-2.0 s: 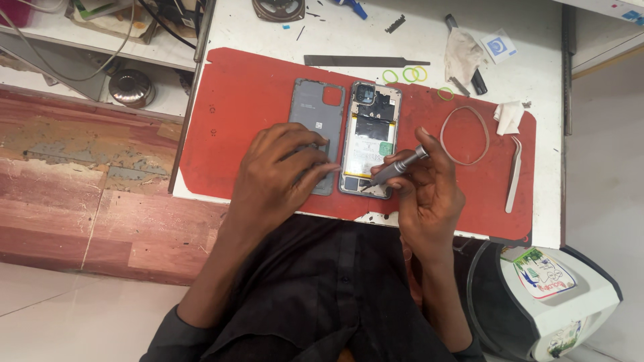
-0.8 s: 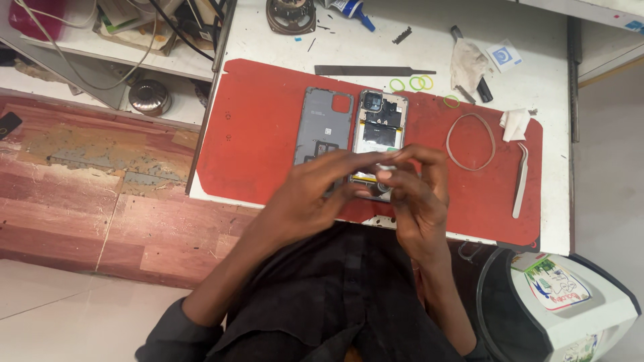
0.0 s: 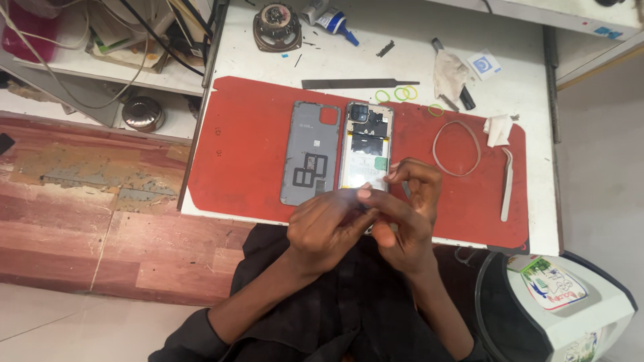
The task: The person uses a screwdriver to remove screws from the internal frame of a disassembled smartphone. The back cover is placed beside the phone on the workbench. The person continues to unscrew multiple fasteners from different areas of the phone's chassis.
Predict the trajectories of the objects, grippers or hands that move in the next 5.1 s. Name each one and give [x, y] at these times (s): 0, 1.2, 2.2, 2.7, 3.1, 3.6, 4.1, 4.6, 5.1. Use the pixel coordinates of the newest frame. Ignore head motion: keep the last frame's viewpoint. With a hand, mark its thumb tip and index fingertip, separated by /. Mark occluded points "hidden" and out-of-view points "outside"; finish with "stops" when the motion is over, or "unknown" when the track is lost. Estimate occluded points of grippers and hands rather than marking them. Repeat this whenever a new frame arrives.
silver precision screwdriver: hidden [370, 200] [373, 197] [370, 196] [373, 196] [373, 191] [386, 185] [386, 183] [385, 178]
left hand: [377, 207]/[365, 189] [368, 206]/[369, 181] [377, 209]/[371, 183] [353, 228]/[345, 190] [354, 226]/[345, 196] [358, 222]/[346, 196] [357, 214]/[352, 196] [357, 219]/[348, 197] [338, 198]/[335, 187]
right hand: [377, 235]/[365, 192] [386, 227]/[369, 188] [396, 227]/[377, 181] [380, 195]/[377, 177] [391, 193]/[386, 174] [381, 192]/[388, 165] [388, 190]/[413, 154] [387, 185]/[410, 148] [384, 183]/[416, 143]

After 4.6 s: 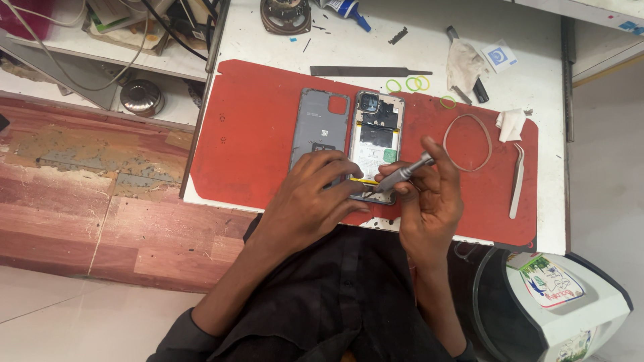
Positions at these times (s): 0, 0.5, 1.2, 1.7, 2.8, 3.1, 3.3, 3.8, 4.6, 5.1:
silver precision screwdriver: [399, 176] [398, 170] [378, 179] [367, 179] hidden hidden hidden [357, 185] [356, 186] [366, 178]
left hand: [367, 211]/[358, 189] [347, 189]/[345, 178] [327, 167]/[321, 161] [309, 172]/[332, 152] [347, 199]/[366, 184] [343, 197]/[364, 189] [348, 202]/[360, 192] [339, 187]/[359, 166] [357, 189]/[354, 169] [315, 191]/[332, 177]
right hand: [399, 178]/[426, 140] [397, 175]/[433, 134] [377, 181]/[394, 151] [368, 178]/[364, 161] [368, 217]/[348, 184] [357, 217]/[342, 189] [351, 236]/[328, 204] [357, 198]/[350, 166] [383, 230]/[351, 166] [358, 189]/[367, 154]

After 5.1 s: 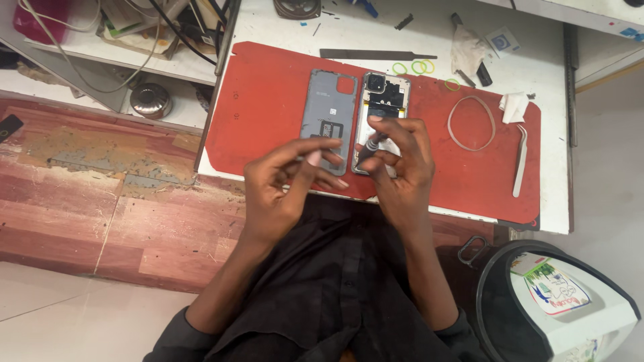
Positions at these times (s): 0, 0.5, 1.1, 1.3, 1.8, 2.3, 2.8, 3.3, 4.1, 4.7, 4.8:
silver precision screwdriver: [370, 145] [368, 145] [371, 143] [376, 143] [387, 136] [380, 139] [380, 140] [378, 142] [368, 148] stops
left hand: [322, 155]/[338, 142] [331, 145]/[341, 133] [348, 180]/[344, 155] [349, 184]/[344, 157] [355, 181]/[348, 159] stops
right hand: [363, 156]/[372, 122] [369, 153]/[371, 122] [380, 148]/[384, 114] [382, 149]/[389, 113] [382, 144]/[417, 99] [378, 148]/[403, 104] [379, 147]/[403, 104] [386, 151]/[399, 109] [370, 154]/[378, 124] [380, 150]/[387, 122] [379, 150]/[387, 122]

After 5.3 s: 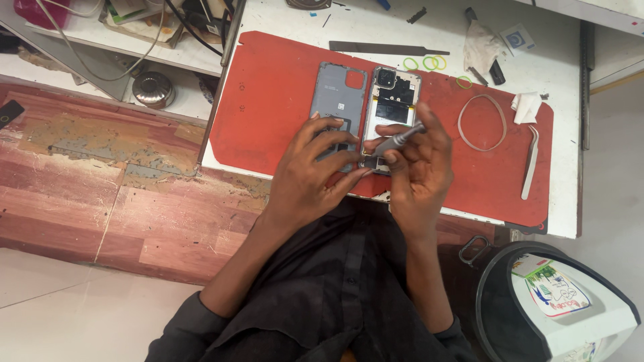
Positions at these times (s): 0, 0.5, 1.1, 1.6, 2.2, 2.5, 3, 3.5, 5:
silver precision screwdriver: [394, 142] [400, 135] [380, 141] [376, 146] [381, 145] [380, 148] [378, 147] [385, 143] [392, 141]
left hand: [364, 175]/[357, 161] [336, 141]/[333, 133] [321, 135]/[330, 129] [372, 151]/[380, 130] [382, 154]/[382, 132] [364, 145]/[383, 119] [375, 149]/[378, 115] [337, 125]/[349, 110] [356, 153]/[353, 152]
right hand: [388, 148]/[423, 107] [393, 141]/[431, 101] [380, 142]/[381, 117] [385, 164]/[372, 126] [408, 187]/[380, 124] [409, 188]/[379, 126] [389, 169]/[382, 125] [397, 146]/[405, 118] [392, 147]/[411, 113]

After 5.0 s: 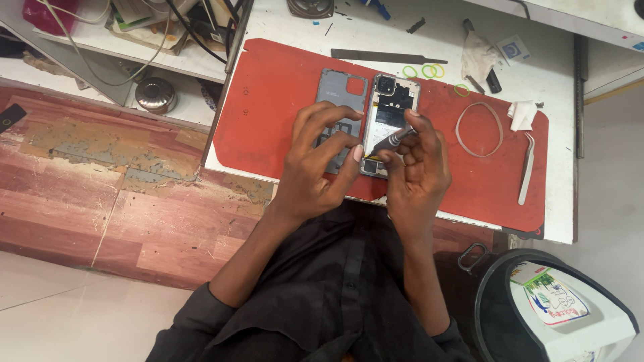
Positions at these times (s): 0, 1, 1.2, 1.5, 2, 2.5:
silver precision screwdriver: [391, 140] [453, 138] [470, 132] [460, 127] hidden hidden
opened smartphone with exposed internals: [389, 127] [389, 127] [389, 127] [389, 127] [392, 127] [422, 125]
left hand: [358, 151]/[355, 151] [350, 131]/[341, 129] [344, 126]/[334, 129] [344, 128]/[338, 125] [385, 184]/[381, 141] [386, 191]/[370, 97]
right hand: [391, 146]/[410, 113] [451, 134]/[503, 109] [463, 120]/[498, 86] [445, 119]/[465, 90] [397, 108]/[421, 78] [430, 122]/[486, 78]

